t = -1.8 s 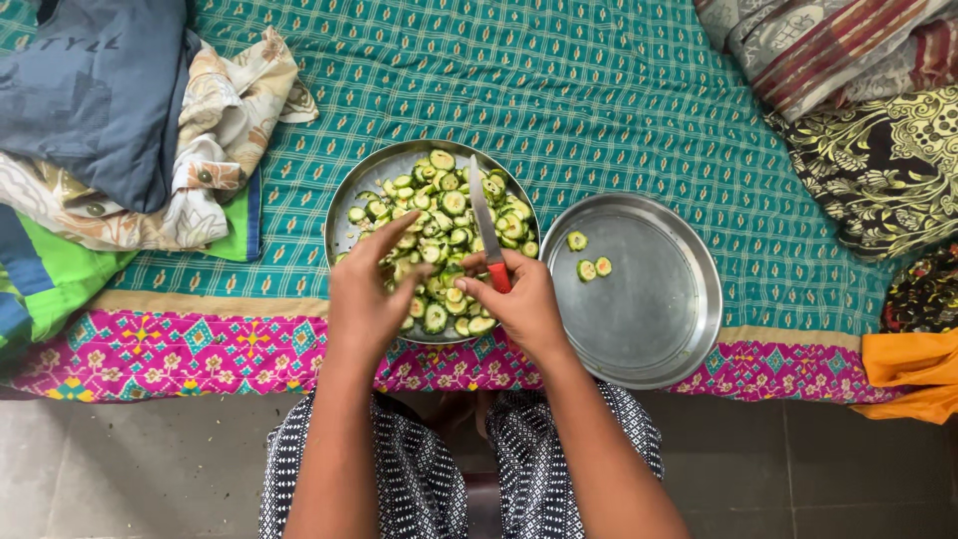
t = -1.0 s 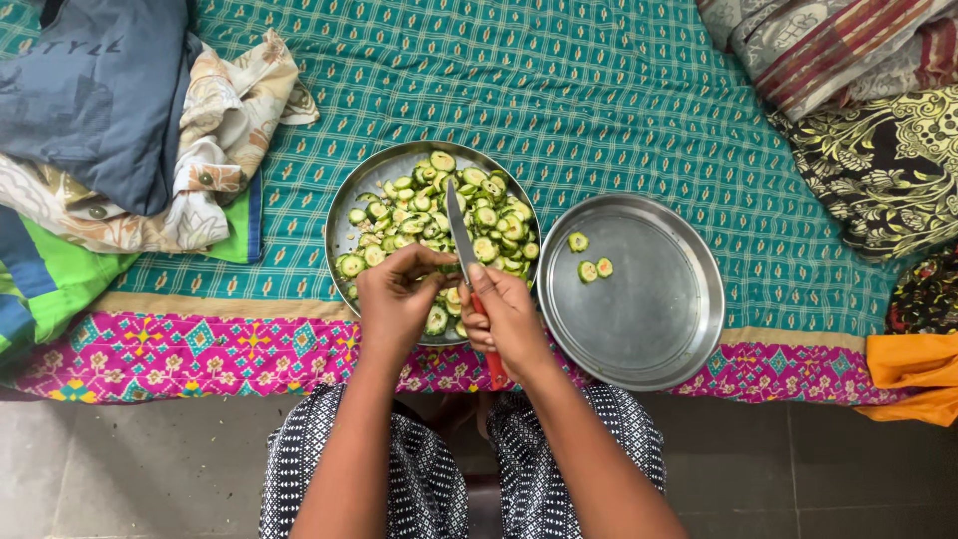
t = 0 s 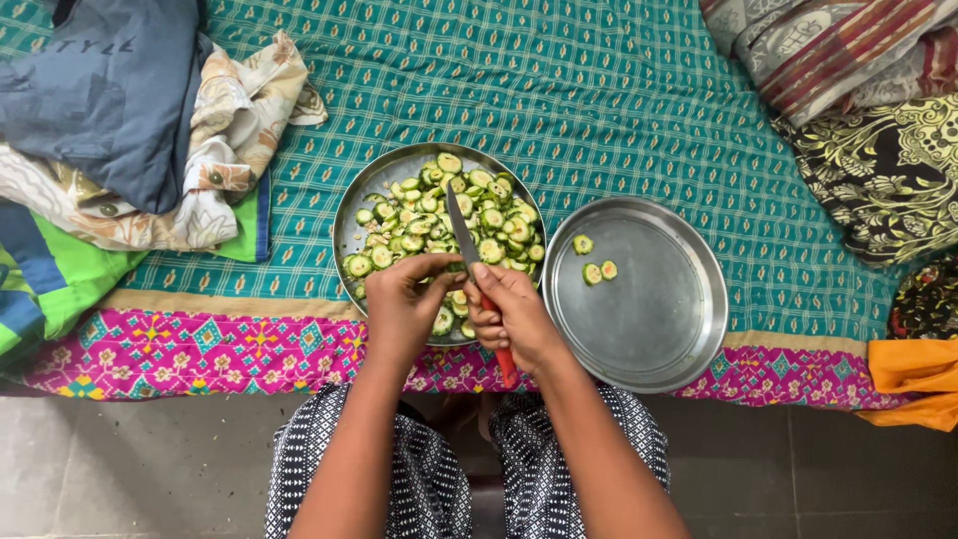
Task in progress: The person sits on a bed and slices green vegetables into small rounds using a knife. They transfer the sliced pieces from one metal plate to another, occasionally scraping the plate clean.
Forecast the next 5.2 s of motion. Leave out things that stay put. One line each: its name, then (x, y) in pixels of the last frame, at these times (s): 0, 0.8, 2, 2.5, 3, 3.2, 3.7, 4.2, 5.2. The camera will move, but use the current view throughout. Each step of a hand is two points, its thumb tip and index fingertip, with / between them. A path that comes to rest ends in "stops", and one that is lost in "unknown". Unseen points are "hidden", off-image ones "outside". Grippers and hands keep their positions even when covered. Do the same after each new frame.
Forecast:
right hand: (481, 266)/(481, 302) (481, 267)/(480, 301) (480, 267)/(474, 301) (475, 270)/(470, 304) (466, 281)/(470, 313) (463, 279)/(462, 311) (484, 264)/(477, 299) (477, 268)/(481, 305) (482, 263)/(471, 292)

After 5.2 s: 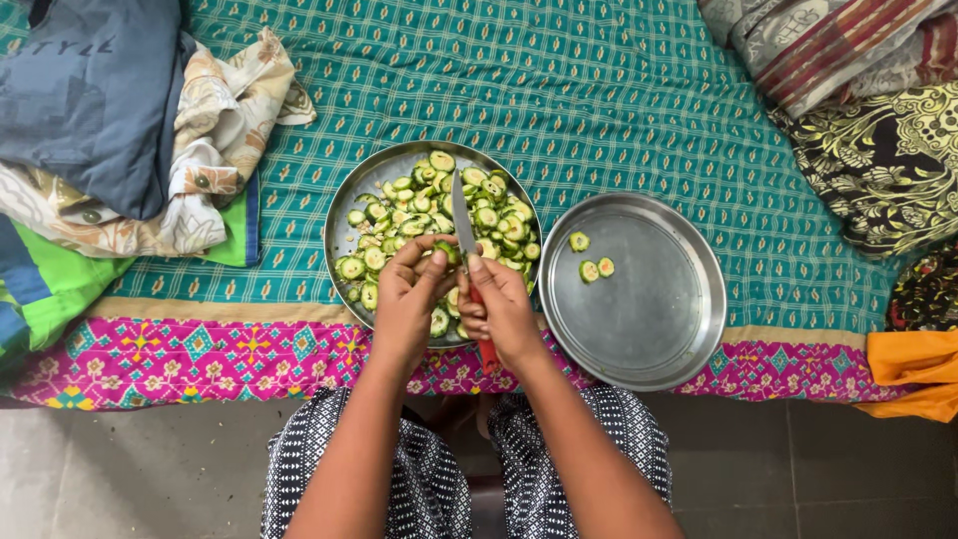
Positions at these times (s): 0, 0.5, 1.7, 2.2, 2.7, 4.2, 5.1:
red-handled knife: (472, 265) (468, 263) (624, 238) (613, 238) (544, 243) (465, 287) (465, 278)
small green gourd end piece: (446, 252) (435, 246) (596, 246) (617, 222) stops
short green gourd piece: hidden hidden hidden hidden (408, 289) (443, 276) (445, 273)
left hand: (443, 255)/(453, 244) (432, 247)/(435, 240) (440, 307)/(432, 293) (434, 327)/(439, 295) (438, 287)/(429, 273) (451, 275)/(461, 253) (446, 272)/(449, 253)
right hand: (475, 260)/(465, 290) (459, 267)/(457, 285) (596, 247)/(602, 241) (587, 243)/(589, 228) (520, 253)/(519, 224) (468, 274)/(463, 307) (463, 276)/(458, 308)

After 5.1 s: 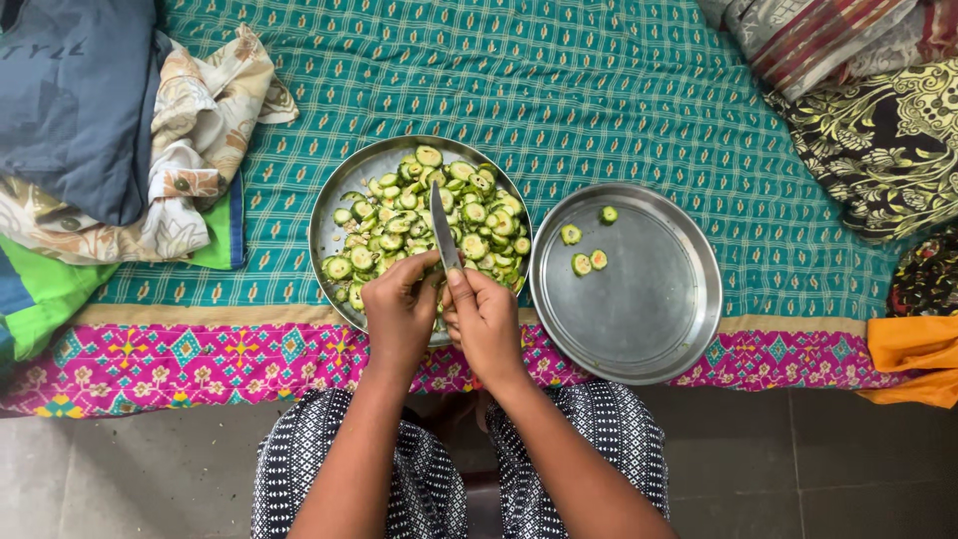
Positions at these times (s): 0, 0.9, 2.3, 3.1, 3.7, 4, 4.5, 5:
red-handled knife: (455, 275) (452, 277) (454, 277) (464, 266) (453, 279) (457, 274) (437, 287) (444, 285)

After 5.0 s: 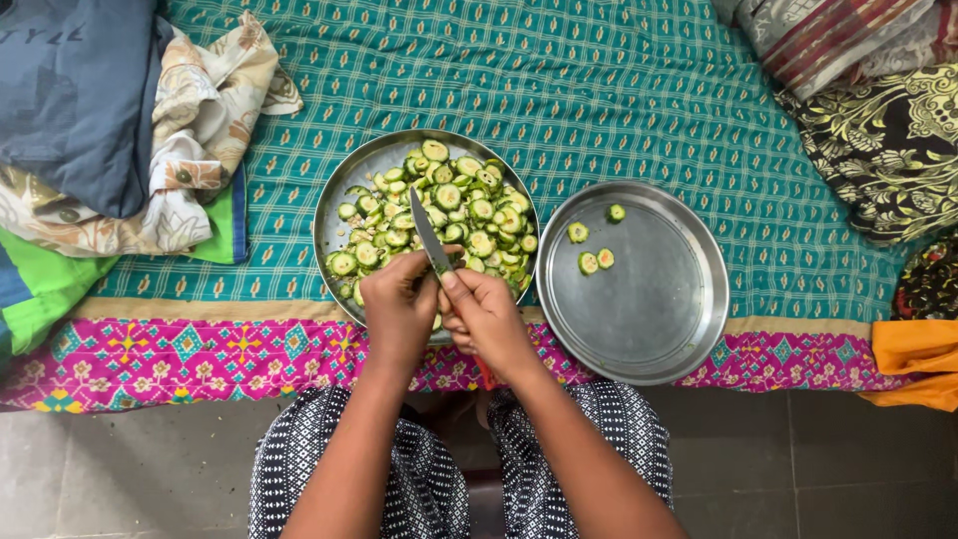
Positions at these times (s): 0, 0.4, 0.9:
red-handled knife: (448, 281) (464, 266) (476, 261)
right hand: (449, 276)/(450, 308) (462, 266)/(456, 298) (475, 254)/(467, 286)

